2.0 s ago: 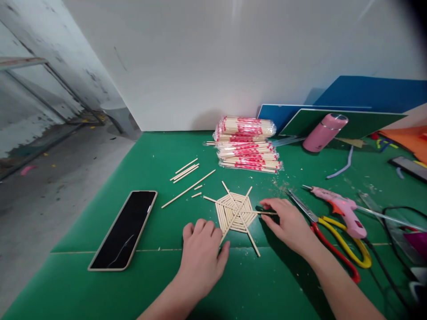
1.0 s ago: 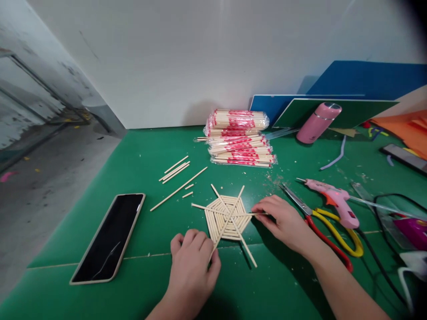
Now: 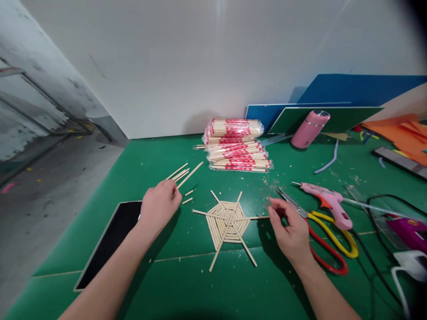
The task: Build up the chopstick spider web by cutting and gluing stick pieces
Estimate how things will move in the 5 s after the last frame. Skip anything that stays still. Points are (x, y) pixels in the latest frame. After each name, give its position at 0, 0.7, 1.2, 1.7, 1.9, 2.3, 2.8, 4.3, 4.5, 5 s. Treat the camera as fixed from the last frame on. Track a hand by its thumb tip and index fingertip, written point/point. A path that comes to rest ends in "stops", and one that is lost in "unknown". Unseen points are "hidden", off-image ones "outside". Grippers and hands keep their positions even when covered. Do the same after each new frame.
long wooden chopstick: (177, 187) (207, 275) (216, 270) (258, 208) (225, 226) (193, 255) (207, 273) (200, 267) (201, 260) (196, 260)
red and yellow scissors: (314, 223) (314, 223) (314, 223) (314, 223) (314, 223) (314, 223) (314, 223) (313, 218) (358, 209) (299, 215)
left hand: (178, 192)/(178, 195) (234, 268)/(240, 266) (237, 267)/(241, 259) (231, 285)/(223, 316) (228, 257)/(229, 239) (208, 260)/(211, 243) (232, 274)/(233, 279) (221, 262)/(217, 274) (222, 262)/(219, 257) (217, 257)/(219, 250)
right hand: (271, 212)/(269, 202) (259, 253)/(253, 242) (271, 253)/(271, 257) (296, 236)/(290, 239) (272, 251)/(265, 257) (266, 265)/(257, 255) (264, 265)/(259, 271) (331, 231)/(329, 225) (343, 228)/(334, 214) (310, 224)/(308, 214)

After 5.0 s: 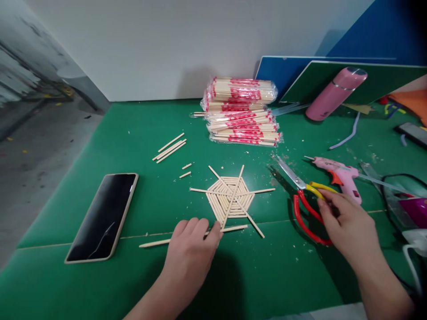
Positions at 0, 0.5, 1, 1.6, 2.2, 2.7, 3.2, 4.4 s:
long wooden chopstick: (194, 236) (197, 226) (197, 226) (198, 222) (198, 222) (203, 228) (201, 221) (202, 220)
left hand: (217, 233)/(219, 226) (223, 223)/(219, 224) (221, 226)/(224, 219) (221, 217)/(222, 221) (223, 217)/(222, 224) (222, 225)/(225, 226) (216, 225)/(223, 223) (222, 220)/(227, 221)
right hand: (320, 202)/(317, 191) (279, 211)/(274, 199) (254, 223)/(246, 218) (262, 220)/(258, 212) (258, 223)/(251, 216) (257, 223)/(251, 218) stops

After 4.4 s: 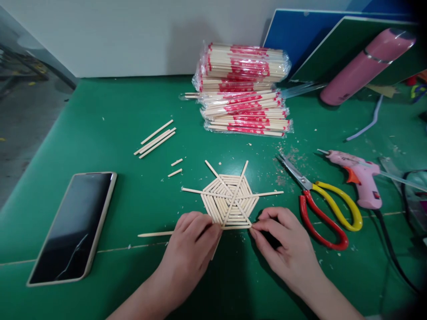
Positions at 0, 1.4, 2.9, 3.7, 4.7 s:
chopstick spider web: (230, 198) (229, 198) (230, 197) (234, 207) (234, 207)
long wooden chopstick: (195, 231) (193, 229) (194, 229) (185, 238) (237, 214)
left hand: (219, 231)/(225, 231) (219, 230)/(228, 229) (218, 228)/(227, 229) (208, 233)/(218, 231) (253, 176)/(247, 187)
right hand: (258, 232)/(252, 229) (258, 229)/(253, 229) (259, 229)/(253, 230) (271, 226)/(264, 220) (325, 202)/(324, 204)

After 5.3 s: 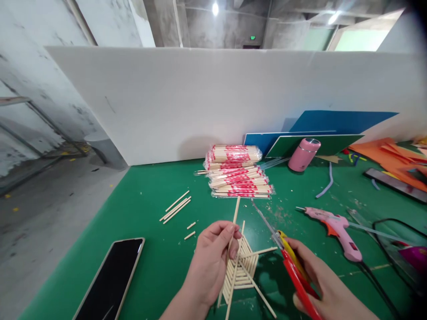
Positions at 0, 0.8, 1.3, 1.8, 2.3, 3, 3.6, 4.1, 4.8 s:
long wooden chopstick: (230, 246) (225, 249) (224, 250) (226, 253) (228, 253) (234, 254) (241, 262) (238, 262) (242, 266)
red and yellow scissors: (283, 249) (277, 261) (278, 263) (277, 266) (276, 267) (277, 271) (282, 280) stops
left hand: (236, 225)/(238, 231) (244, 236)/(247, 238) (241, 240)/(249, 253) (243, 246)/(255, 254) (244, 248)/(256, 257) (246, 250)/(258, 258) (256, 259)/(264, 276) (253, 255)/(259, 270) (264, 264)/(267, 274)
right hand: (294, 293)/(278, 243) (294, 308)/(274, 248) (278, 286)/(272, 260) (280, 288)/(274, 268) (271, 287)/(270, 268) (272, 292)/(270, 266) (280, 305)/(275, 265) (283, 306)/(279, 288) (281, 313)/(285, 288)

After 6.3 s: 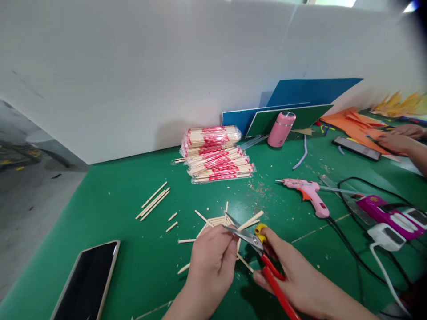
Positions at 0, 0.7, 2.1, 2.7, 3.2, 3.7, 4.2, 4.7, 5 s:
long wooden chopstick: (220, 243) (217, 247) (219, 253) (221, 250) (221, 252) (221, 252) (219, 257) stops
left hand: (233, 239)/(243, 248) (231, 241)/(237, 250) (241, 246)/(248, 255) (239, 242)/(251, 250) (242, 243)/(251, 251) (242, 242)/(251, 252) (244, 248)/(250, 259) (245, 246)/(248, 247) (243, 248)/(244, 257)
right hand: (257, 276)/(259, 254) (262, 281)/(259, 266) (263, 277)/(259, 253) (260, 278)/(260, 250) (265, 275)/(260, 257) (261, 277)/(261, 250) (264, 289)/(263, 252) (266, 305)/(258, 243) (260, 295)/(259, 251)

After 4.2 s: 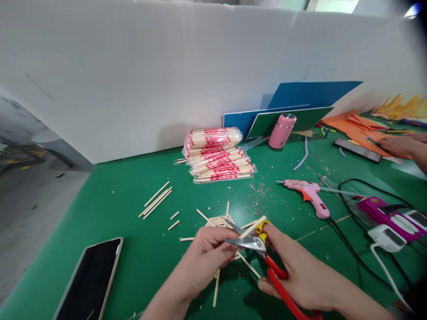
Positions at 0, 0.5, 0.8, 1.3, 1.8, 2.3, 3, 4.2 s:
left hand: (245, 244)/(250, 254) (245, 241)/(249, 243) (243, 243)/(245, 252) (243, 240)/(245, 248) (248, 247)/(257, 249) (250, 244)/(255, 246) (243, 242)/(245, 249) (240, 237)/(254, 241)
right hand: (265, 285)/(263, 249) (266, 300)/(258, 241) (260, 291)/(259, 249) (258, 280)/(258, 247) (265, 283)/(259, 239) (265, 276)/(264, 248) (266, 267)/(264, 255) (271, 295)/(259, 235)

